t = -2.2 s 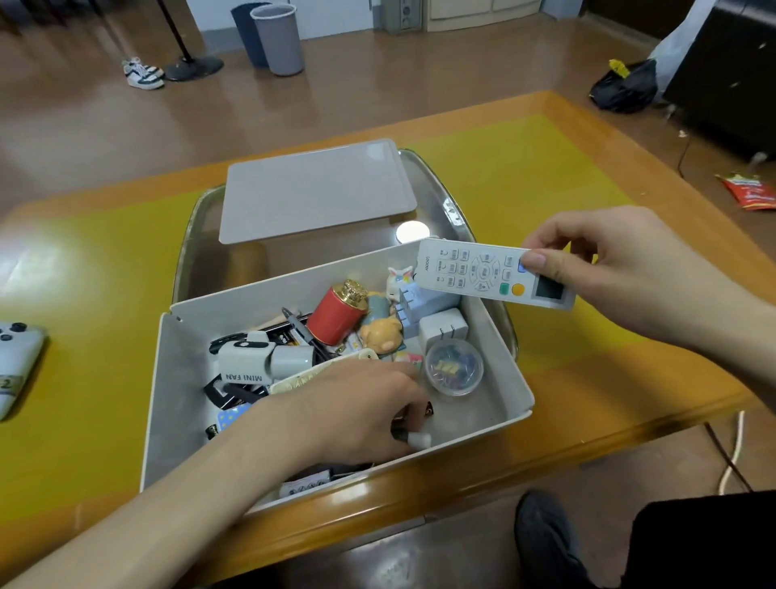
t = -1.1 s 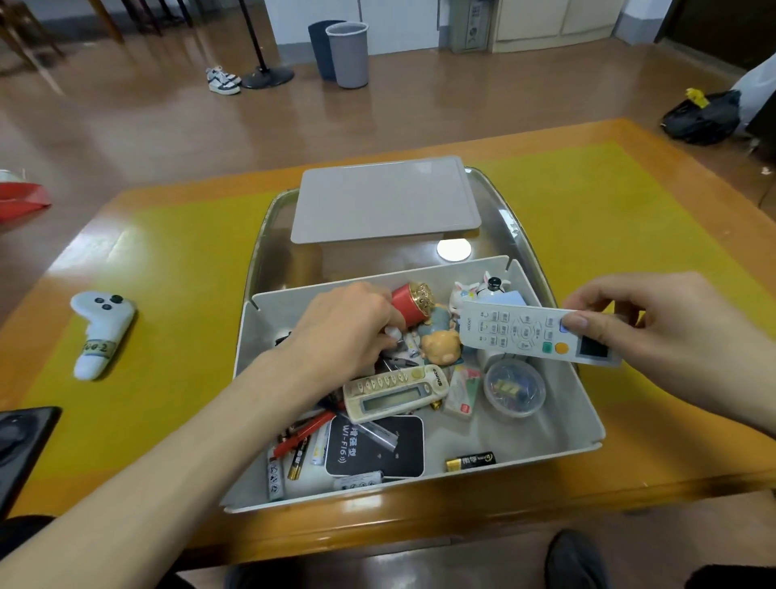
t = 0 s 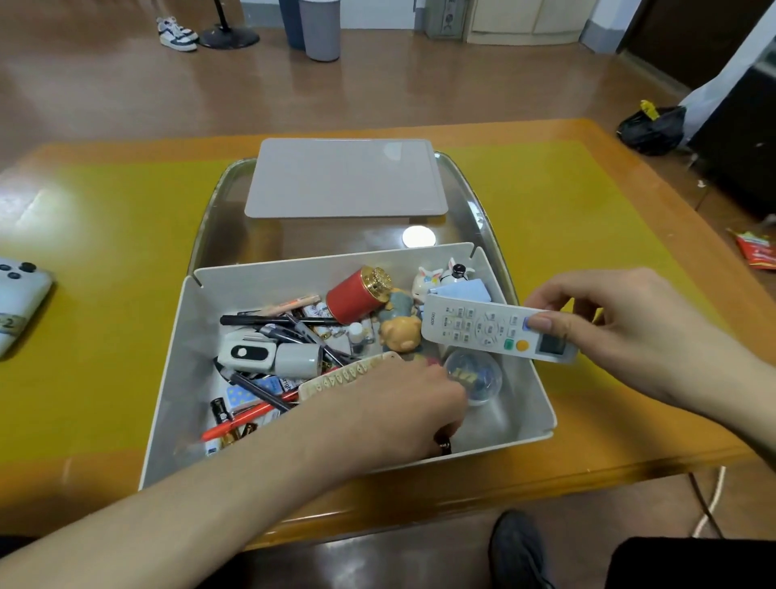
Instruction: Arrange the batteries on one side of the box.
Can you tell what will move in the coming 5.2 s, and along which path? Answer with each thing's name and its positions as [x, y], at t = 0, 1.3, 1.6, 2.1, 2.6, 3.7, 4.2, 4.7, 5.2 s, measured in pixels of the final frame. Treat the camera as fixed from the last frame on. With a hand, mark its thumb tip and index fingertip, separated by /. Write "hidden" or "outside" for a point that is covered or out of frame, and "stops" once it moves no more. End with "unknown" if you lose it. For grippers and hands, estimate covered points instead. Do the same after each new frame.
white remote control: [498, 329] [449, 446] [452, 446] stops
cream remote control: [346, 376] [361, 380] [387, 381] [462, 417] [457, 420] [448, 421] stops
black Wi-Fi device with white rim: [329, 441] [329, 441] [329, 441] [329, 441] [329, 441] [329, 441] [318, 433] [470, 312] [477, 337]
white mini fan: [269, 356] [269, 356] [269, 356] [269, 356] [269, 356] [269, 356] [286, 349] [262, 351] [243, 353]
red and black pens: [251, 414] [251, 414] [251, 414] [251, 414] hidden [290, 395] [322, 445] stops
left hand: [436, 429]/[437, 428] [378, 407]/[353, 368] [385, 394]/[382, 364] [469, 432]/[449, 416] [422, 420]/[421, 401] [259, 394]/[268, 377] [273, 371]/[273, 370] [354, 356]/[371, 349] [356, 411]/[369, 404]
right hand: [532, 322]/[527, 327] [504, 423]/[478, 408] [494, 426]/[465, 417] [496, 365]/[494, 371] [459, 370]/[460, 380] [314, 375]/[343, 383] [326, 456]/[343, 408] [501, 265]/[473, 280] [504, 289]/[492, 321]

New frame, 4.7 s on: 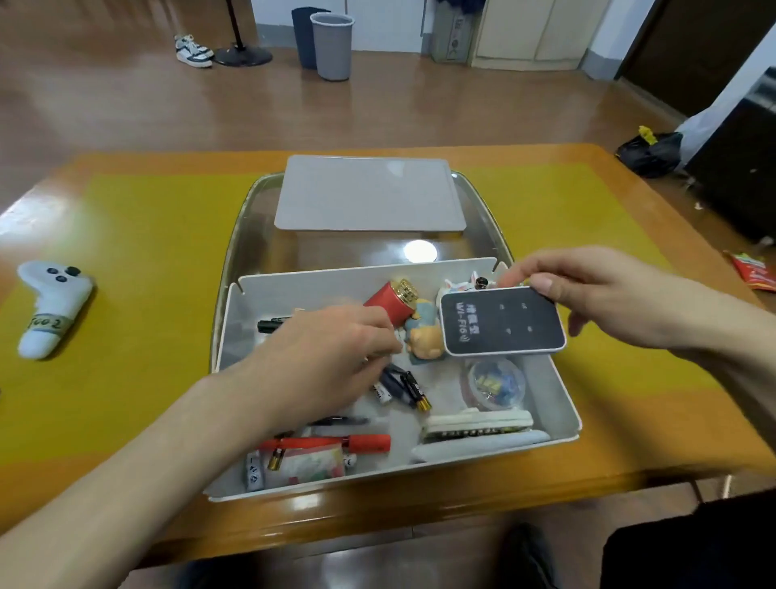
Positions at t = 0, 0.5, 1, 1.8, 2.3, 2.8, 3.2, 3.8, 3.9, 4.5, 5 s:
black Wi-Fi device with white rim: [502, 321] [506, 345] [418, 390] [426, 387] [407, 392] stops
red bottle with gold cap: [392, 302] [392, 302] [392, 302] [392, 302] [392, 302] [381, 303] [406, 300] [361, 314] stops
white mini fan: [301, 355] [278, 357] [278, 357] [278, 357] [310, 366] [314, 362] [299, 321] [291, 332] [291, 335] [276, 342] [261, 327]
red and black pens: [324, 443] [324, 443] [324, 443] [324, 443] [324, 443] [324, 443] [324, 443] [291, 439] [293, 440] [378, 313] [397, 311]
dark grey pen: [335, 377] [335, 377] [335, 377] [335, 377] [335, 377] [335, 377] [335, 377] [335, 377] [335, 377] [335, 377] [349, 415]
left hand: [393, 359]/[406, 354] [390, 413]/[400, 407] [361, 420]/[366, 425] [414, 407]/[421, 369] [325, 343]/[331, 322] [321, 373]/[321, 353] [318, 336]/[330, 294] [321, 332]/[309, 300] [320, 345]/[318, 311] [306, 351]/[311, 317] [334, 381]/[373, 370]
right hand: [529, 278]/[503, 292] [530, 301]/[519, 330] [437, 348]/[436, 359] [474, 358]/[458, 361] [416, 309]/[404, 284] [376, 314]/[387, 283] [412, 318]/[404, 272] [339, 459]/[360, 426] [343, 459]/[360, 428] [418, 345]/[438, 355] [430, 331]/[457, 347]

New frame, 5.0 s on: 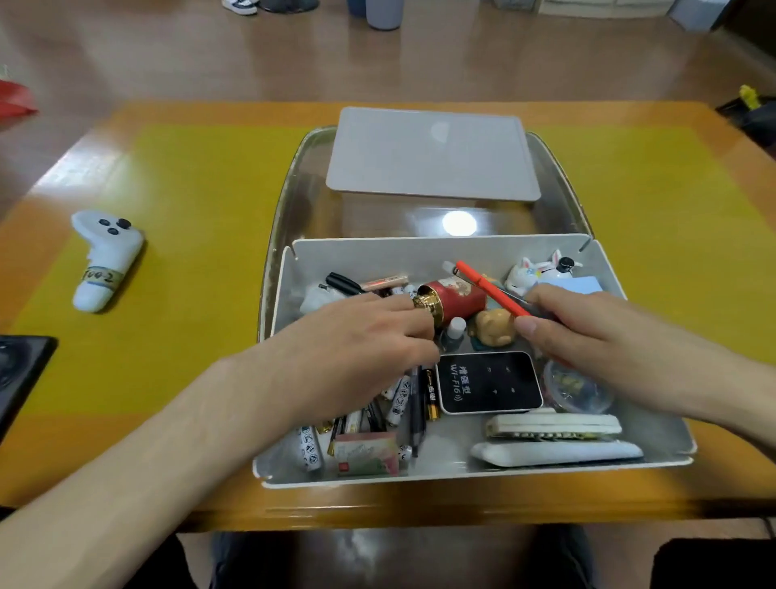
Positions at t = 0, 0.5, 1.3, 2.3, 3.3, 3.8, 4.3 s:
red and black pens: [503, 298] [508, 312] [459, 321] [466, 354] [492, 311] [464, 344] [420, 423]
dark grey pen: [416, 407] [448, 385] [416, 324] [442, 360] [453, 302] [423, 327] [392, 445]
pink and green eraser: [365, 454] [365, 454] [365, 454] [365, 454] [385, 407] [394, 309] [397, 326]
left hand: [393, 363]/[437, 356] [407, 346]/[436, 353] [387, 331]/[401, 298] [420, 337]/[430, 332] [398, 432]/[381, 399] [415, 317]/[410, 293] [375, 341]/[384, 295]
right hand: [516, 319]/[543, 340] [504, 337]/[529, 346] [446, 345]/[474, 365] [455, 375]/[476, 394] [457, 332]/[479, 354] [433, 352]/[438, 377] [397, 460]/[418, 435]

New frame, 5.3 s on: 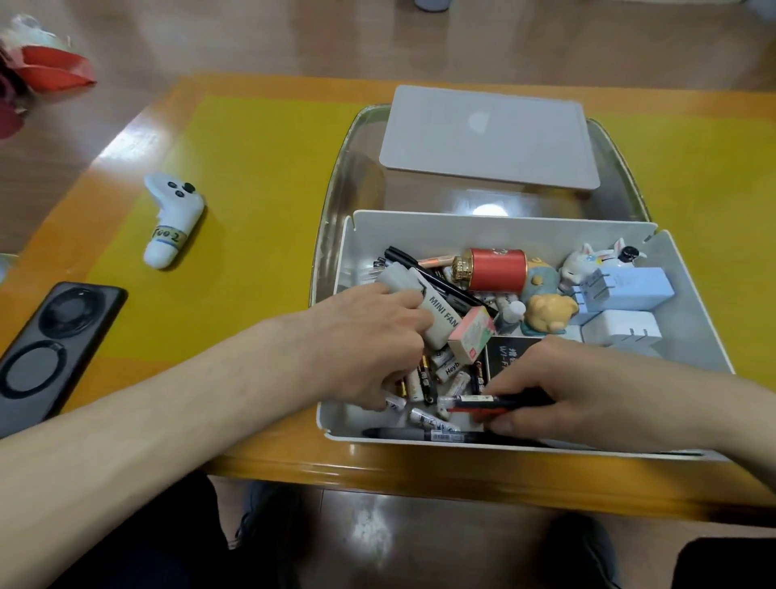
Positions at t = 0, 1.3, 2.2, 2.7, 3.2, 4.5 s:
red bottle with gold cap: [491, 270] [491, 270] [491, 270] [491, 270] [485, 263] [494, 285]
white mini fan: [421, 305] [421, 305] [421, 305] [429, 306] [412, 324] [404, 322]
red and black pens: [495, 403] [522, 345] [407, 429] [459, 428] stops
dark grey pen: [430, 435] [430, 433] [397, 421] stops
black marker pen: [439, 281] [439, 281] [439, 281] [439, 281] [471, 283] [458, 402]
left hand: [396, 408]/[393, 372] [409, 432]/[395, 389] [411, 387]/[404, 362] [415, 263]/[437, 262] [448, 295]/[430, 288] [437, 421]/[424, 409]
right hand: [482, 420]/[511, 428] [518, 370]/[527, 383] [458, 414]/[427, 422] [508, 274]/[499, 283] [506, 271]/[504, 283] [496, 375]/[464, 342]

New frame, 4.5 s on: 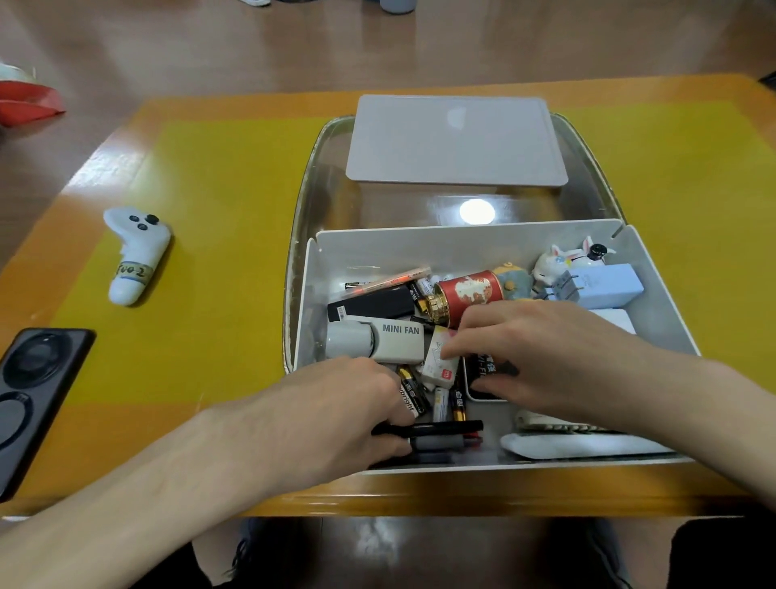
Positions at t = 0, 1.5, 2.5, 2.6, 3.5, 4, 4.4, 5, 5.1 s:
red bottle with gold cap: [463, 296] [454, 307] [737, 289] [744, 316] [714, 363] [690, 400] stops
white mini fan: [376, 341] [386, 304] [547, 370] [531, 376] stops
black marker pen: [427, 427] [402, 421] stops
black rectangular case: [372, 306] [372, 306] [372, 306] [372, 306] [388, 309] [419, 270] [515, 343] [559, 424] [559, 422]
small blue patterned stapler: [357, 362] [357, 362] [357, 362] [357, 362] [357, 362] [357, 362] [371, 372] [385, 329] [410, 317]
left hand: [416, 442]/[404, 429] [391, 333]/[386, 303] [570, 380]/[547, 331] [557, 333]/[526, 322] [359, 334]/[349, 298] [402, 302]/[382, 280] [375, 403]/[387, 361] [395, 344]/[400, 324] [425, 329]/[421, 313]
right hand: [473, 388]/[438, 357] [455, 310]/[430, 278] [690, 283]/[667, 273] [687, 331]/[667, 296] [467, 298]/[476, 300] [447, 291]/[432, 228] [524, 331]/[511, 311] [575, 439]/[559, 403] [574, 413]/[563, 388]

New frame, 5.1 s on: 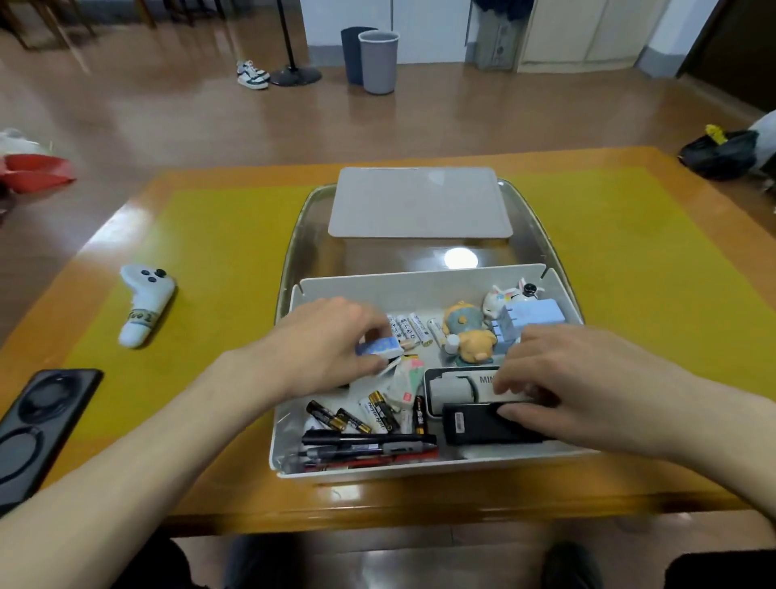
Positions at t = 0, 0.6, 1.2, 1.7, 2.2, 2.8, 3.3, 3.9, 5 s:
pink and green eraser: [406, 379] [406, 379] [406, 379] [402, 392] [430, 337] [461, 360] [478, 359] hidden hidden
small blue patterned stapler: [380, 347] [416, 327] [416, 327] [416, 327] [416, 327] [416, 327] [449, 299] hidden [482, 326]
peach pen: [382, 328] [379, 336] [376, 343] [382, 454] [372, 454] stops
white battery: [393, 328] [393, 328] [393, 328] [393, 328] [361, 341] [321, 357] [337, 355] [355, 351] hidden
white batteries: [415, 329] [415, 329] [415, 329] [415, 329] [415, 329] [415, 329] [415, 329] [415, 329] [359, 335]
left hand: [389, 355]/[386, 342] [408, 326]/[413, 308] [353, 339]/[350, 349] [371, 442]/[374, 435] [351, 383]/[357, 374] [326, 353]/[331, 337] [333, 348]/[349, 329] [367, 363]/[347, 341] [327, 331]/[325, 335]
right hand: [498, 412]/[496, 396] [500, 353]/[503, 364] [438, 323]/[438, 332] [411, 396]/[365, 381] [403, 352]/[400, 332] [421, 337]/[429, 331] [436, 306]/[448, 296] [416, 310]/[411, 297] [362, 336]/[360, 323]

